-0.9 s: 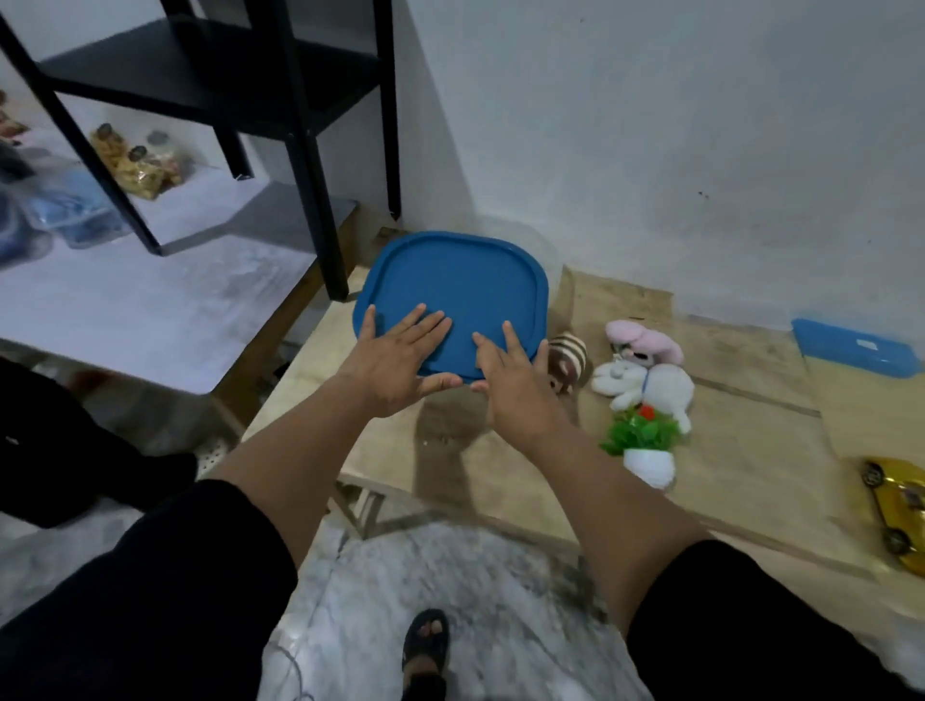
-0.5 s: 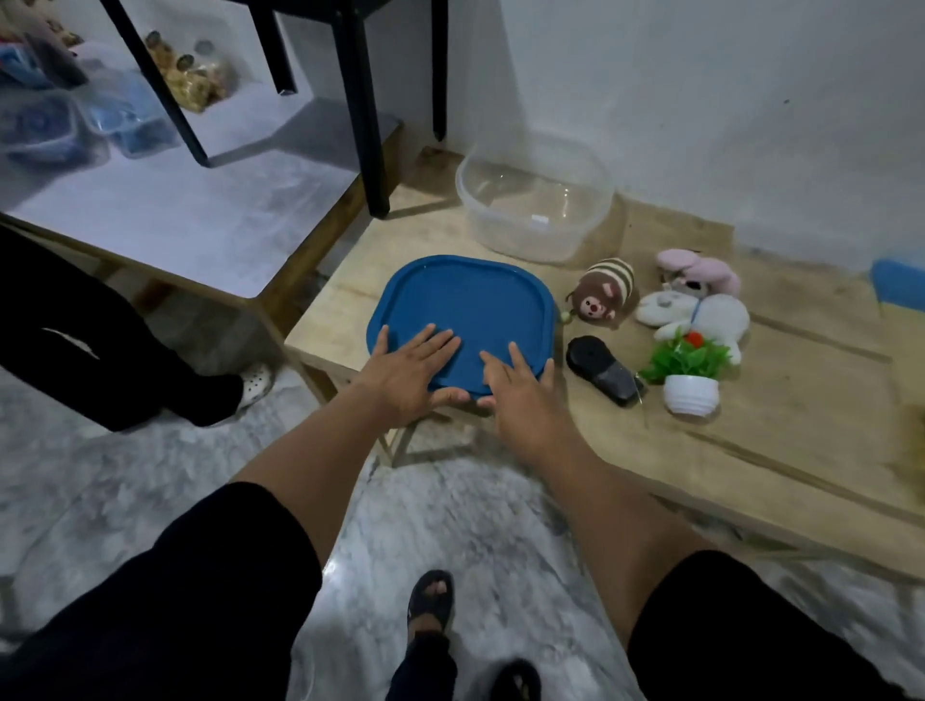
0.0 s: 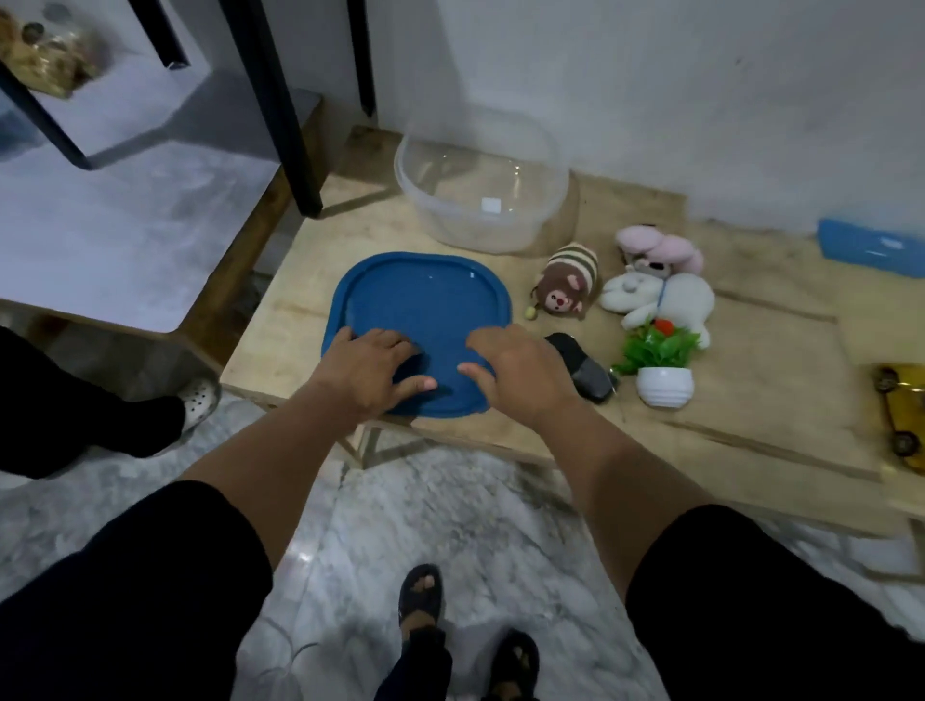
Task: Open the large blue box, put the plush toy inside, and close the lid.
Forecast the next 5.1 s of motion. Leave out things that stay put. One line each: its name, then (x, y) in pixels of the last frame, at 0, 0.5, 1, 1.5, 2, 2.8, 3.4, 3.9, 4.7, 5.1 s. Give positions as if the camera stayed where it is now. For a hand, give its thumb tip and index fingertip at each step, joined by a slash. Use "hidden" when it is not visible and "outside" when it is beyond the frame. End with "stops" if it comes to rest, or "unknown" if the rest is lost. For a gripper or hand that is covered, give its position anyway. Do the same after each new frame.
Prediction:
bunch of plush toys: (632, 285) (632, 285) (637, 269) (591, 103) (487, 165) stops
small plant in white pot: (662, 366) (662, 366) (662, 366) (662, 366) (662, 366) (662, 366) (654, 361) (638, 232) (497, 177) (507, 191)
small black object: (581, 369) (581, 369) (581, 369) (581, 369) (581, 369) (581, 369) (601, 390) (591, 267) (469, 187) (456, 182)
left hand: (433, 377)/(421, 337) (598, 303)/(600, 246) (602, 284)/(619, 224) (561, 150)/(565, 60) (470, 193)/(479, 132) (573, 242)/(572, 159) (589, 401)/(609, 338) (570, 287)/(590, 218) (469, 191)/(462, 154) (472, 204)/(448, 161)
right hand: (462, 365)/(472, 343) (640, 290)/(674, 206) (643, 303)/(637, 236) (583, 151)/(593, 68) (483, 194)/(490, 139) (619, 235)/(643, 157) (644, 396)/(653, 326) (629, 269)/(642, 185) (496, 191)/(498, 148) (497, 197)/(503, 177)

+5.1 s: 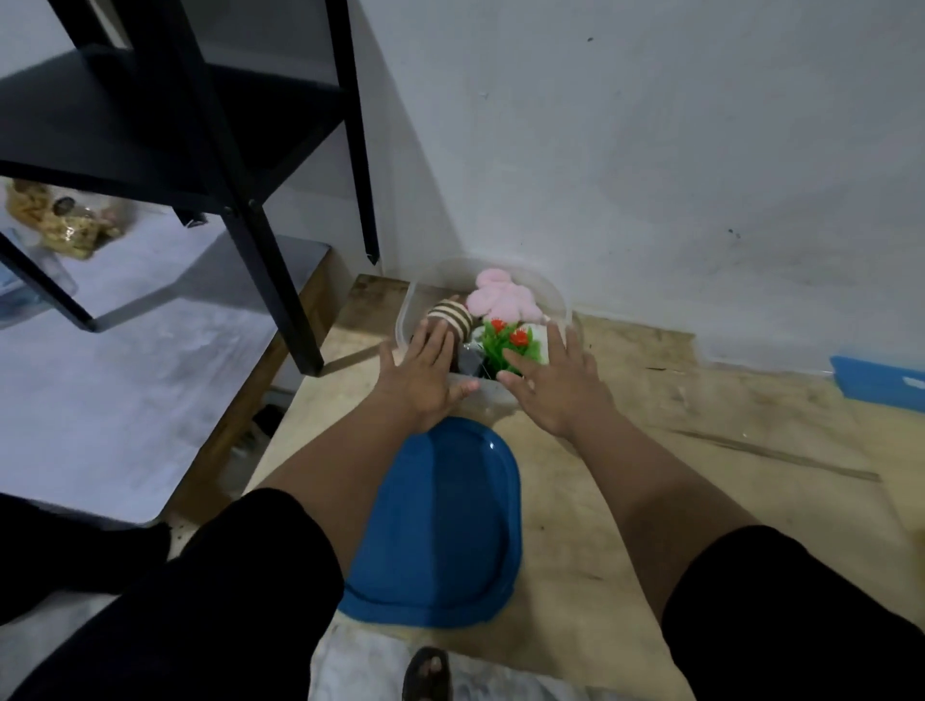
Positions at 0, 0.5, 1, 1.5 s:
large blue lid: (429, 523) (429, 523) (442, 477) (485, 344)
left hand: (475, 376)/(449, 328) (409, 512)/(355, 461) (439, 552)/(353, 455) (475, 403)/(418, 319)
right hand: (501, 371)/(505, 343) (491, 512)/(504, 463) (495, 548)/(516, 460) (515, 388)/(545, 334)

